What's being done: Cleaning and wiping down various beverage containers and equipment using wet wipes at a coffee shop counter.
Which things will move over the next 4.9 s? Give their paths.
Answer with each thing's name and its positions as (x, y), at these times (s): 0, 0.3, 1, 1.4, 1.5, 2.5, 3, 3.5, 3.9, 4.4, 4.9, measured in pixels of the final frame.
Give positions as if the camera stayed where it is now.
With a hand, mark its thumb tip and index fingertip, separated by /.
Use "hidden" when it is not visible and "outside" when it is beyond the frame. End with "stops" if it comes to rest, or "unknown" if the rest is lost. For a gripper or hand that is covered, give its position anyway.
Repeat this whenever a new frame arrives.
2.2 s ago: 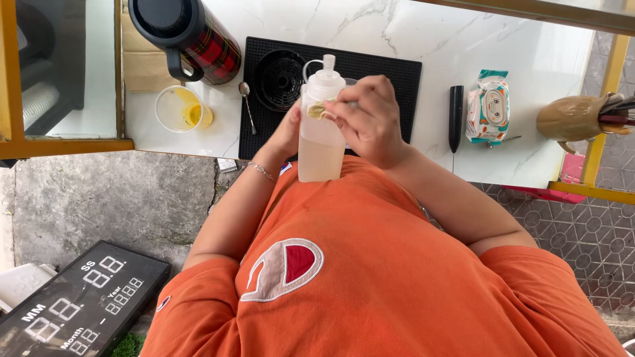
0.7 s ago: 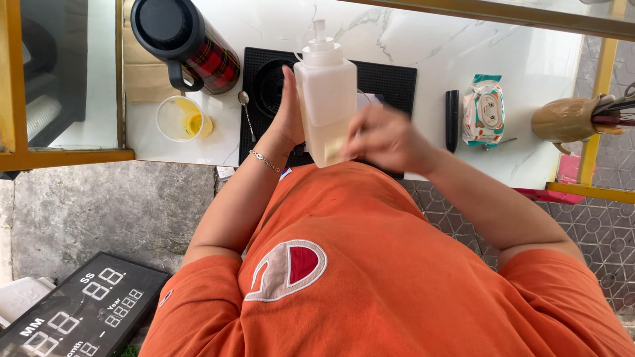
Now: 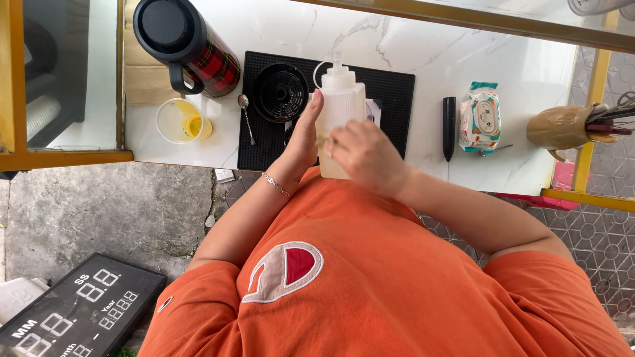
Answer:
translucent squeeze bottle of pale yellow syrup: (338, 114) (338, 125) (335, 115) (333, 82) (328, 80) (330, 71) (337, 87) (307, 78) (327, 82) (316, 84) (309, 100)
crumpled stained wet wipe: (323, 144) (327, 131) (320, 172) (311, 102) (312, 123) (321, 126) (343, 66) (370, 109) (364, 84) (347, 135) (334, 142)
left hand: (315, 90)/(323, 90) (300, 87)/(321, 84) (300, 81)/(349, 94) (293, 50)/(333, 55) (282, 46)/(336, 47) (307, 47)/(315, 32) (321, 60)/(326, 39) (287, 75)/(275, 41) (320, 119)/(307, 40) (320, 126)/(292, 48) (312, 146)/(291, 65)
right hand: (326, 147)/(332, 145) (330, 134)/(338, 131) (321, 174)/(325, 172) (318, 108)/(313, 105) (316, 131)/(313, 127) (322, 133)/(317, 123) (344, 73)/(343, 69) (374, 121)/(374, 122) (364, 80)/(359, 79) (340, 119)/(330, 118) (330, 113)/(320, 113)

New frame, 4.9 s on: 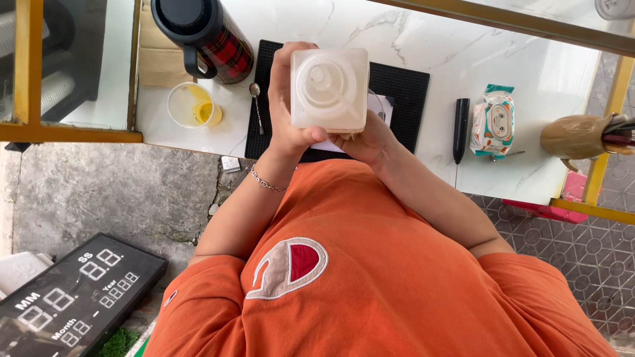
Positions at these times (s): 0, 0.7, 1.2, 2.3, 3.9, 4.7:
translucent squeeze bottle of pale yellow syrup: (329, 89) (259, 122) (269, 119) (261, 131) (251, 117) (251, 117)
crumpled stained wet wipe: (346, 137) (397, 108) (393, 101) (393, 99) (494, 103) (325, 96)
left hand: (327, 137)/(311, 54) (282, 144)/(240, 115) (291, 137)/(251, 114) (253, 133)/(228, 127) unknown
right hand: (344, 107)/(333, 106) (404, 98)/(400, 101) (399, 89)/(395, 92) (401, 87)/(397, 89) (509, 99)/(509, 96) (329, 104)/(328, 103)

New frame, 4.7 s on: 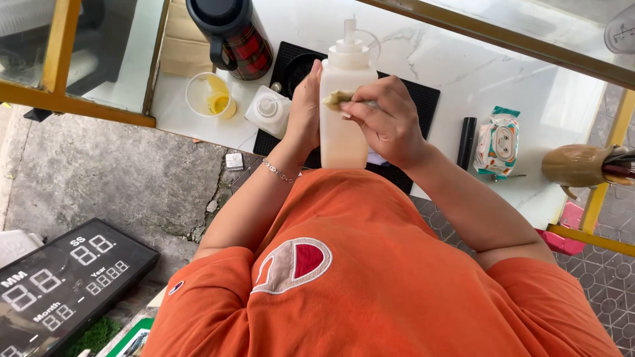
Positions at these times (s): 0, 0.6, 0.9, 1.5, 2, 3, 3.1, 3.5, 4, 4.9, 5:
translucent squeeze bottle of creamy liquid: (345, 111) (337, 116) (334, 94) (332, 98) (322, 96) (326, 139) (322, 139) (327, 142) (318, 146) (329, 137) (324, 131)
crumpled stained wet wipe: (338, 100) (321, 60) (320, 155) (307, 132) (310, 154) (318, 154) (315, 175) (326, 122) (325, 121) (312, 131) (308, 173)
left hand: (310, 69)/(334, 77) (290, 78)/(335, 87) (295, 77)/(341, 83) (286, 76)/(330, 79) (283, 80)/(326, 81) (293, 114)/(325, 112) (291, 116)/(322, 114) (293, 117)/(318, 115) (295, 117)/(319, 120) (300, 105)/(324, 115) (294, 101)/(320, 113)
right hand: (342, 109)/(341, 107) (326, 76)/(329, 75) (326, 149)/(333, 153) (318, 132)/(323, 134) (320, 157)/(318, 154) (329, 163)/(328, 159) (326, 181)/(323, 178) (333, 130)/(332, 130) (330, 129)/(332, 122) (321, 141)/(322, 138) (318, 174)/(319, 170)

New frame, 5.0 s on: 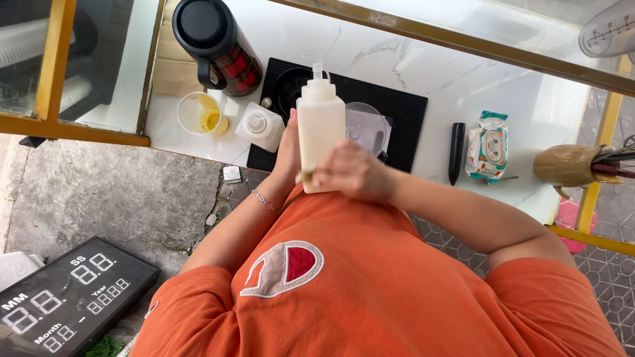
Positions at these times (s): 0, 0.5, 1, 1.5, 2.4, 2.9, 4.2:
translucent squeeze bottle of creamy liquid: (321, 135) (335, 140) (334, 139) (338, 132) (346, 142) (345, 140) (347, 148)
crumpled stained wet wipe: (306, 177) (333, 115) (354, 128) (323, 183) (355, 106) (340, 111) (373, 128)
left hand: (290, 106)/(317, 117) (306, 108)/(331, 110) (309, 106)/(336, 126) (293, 114)/(328, 119) (356, 152)/(332, 120) (367, 159)/(326, 121) (333, 152)/(343, 130)
right hand: (315, 177)/(317, 174) (338, 124)/(341, 120) (361, 139)/(363, 141) (324, 180)/(329, 176) (358, 115)/(364, 112) (347, 117)/(354, 117) (376, 120)/(375, 128)

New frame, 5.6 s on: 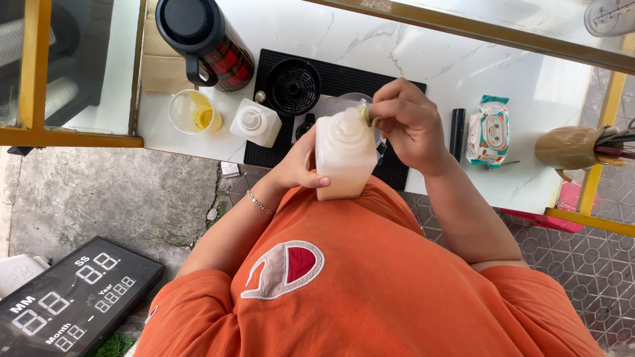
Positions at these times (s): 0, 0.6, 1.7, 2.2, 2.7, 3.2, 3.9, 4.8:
translucent squeeze bottle of creamy liquid: (345, 154) (352, 160) (335, 136) (336, 141) (323, 146) (334, 156) (341, 150) (338, 139)
crumpled stained wet wipe: (366, 114) (383, 143) (348, 113) (360, 114) (384, 118) (344, 129) (357, 126) (385, 92)
left hand: (329, 190)/(344, 128) (341, 204)/(346, 147) (355, 168)/(308, 125) (356, 167)/(308, 118) (338, 174)/(298, 119) (344, 199)/(334, 135) (349, 191)/(344, 129) (351, 172)/(334, 108)
right hand: (372, 115)/(367, 117) (385, 142)/(378, 144) (359, 122)/(352, 122) (377, 116)/(369, 116) (395, 110)/(388, 116) (352, 134)/(345, 130) (370, 129)/(361, 129) (396, 96)/(390, 89)

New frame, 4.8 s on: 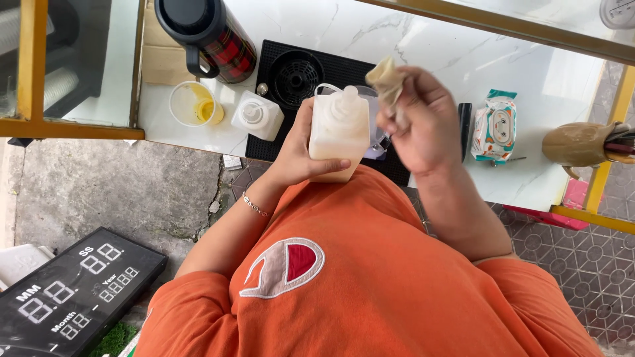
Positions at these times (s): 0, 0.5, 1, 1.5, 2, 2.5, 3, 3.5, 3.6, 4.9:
translucent squeeze bottle of creamy liquid: (338, 133) (340, 137) (354, 157) (359, 163) (360, 165) (360, 159) (348, 136) (346, 114) (347, 115) (326, 115)
crumpled stained wet wipe: (387, 84) (373, 119) (356, 133) (379, 108) (355, 131) (368, 93) (374, 106) (328, 145) (347, 138) (345, 150)
left hand: (351, 166)/(334, 101) (351, 177)/(343, 113) (352, 195)/(359, 132) (346, 197)/(365, 134) (345, 201)/(370, 140) (343, 196)/(367, 136) (351, 178)/(347, 111) (355, 143)/(318, 95) (361, 145)/(320, 97) (277, 111)/(329, 68)
right hand: (398, 88)/(392, 81) (373, 118)/(366, 130) (368, 128)/(370, 139) (391, 108)/(388, 106) (363, 131)/(360, 131) (370, 103)/(372, 103) (384, 111)/(372, 123) (339, 145)/(334, 140) (355, 140)/(347, 131) (347, 144)/(348, 148)

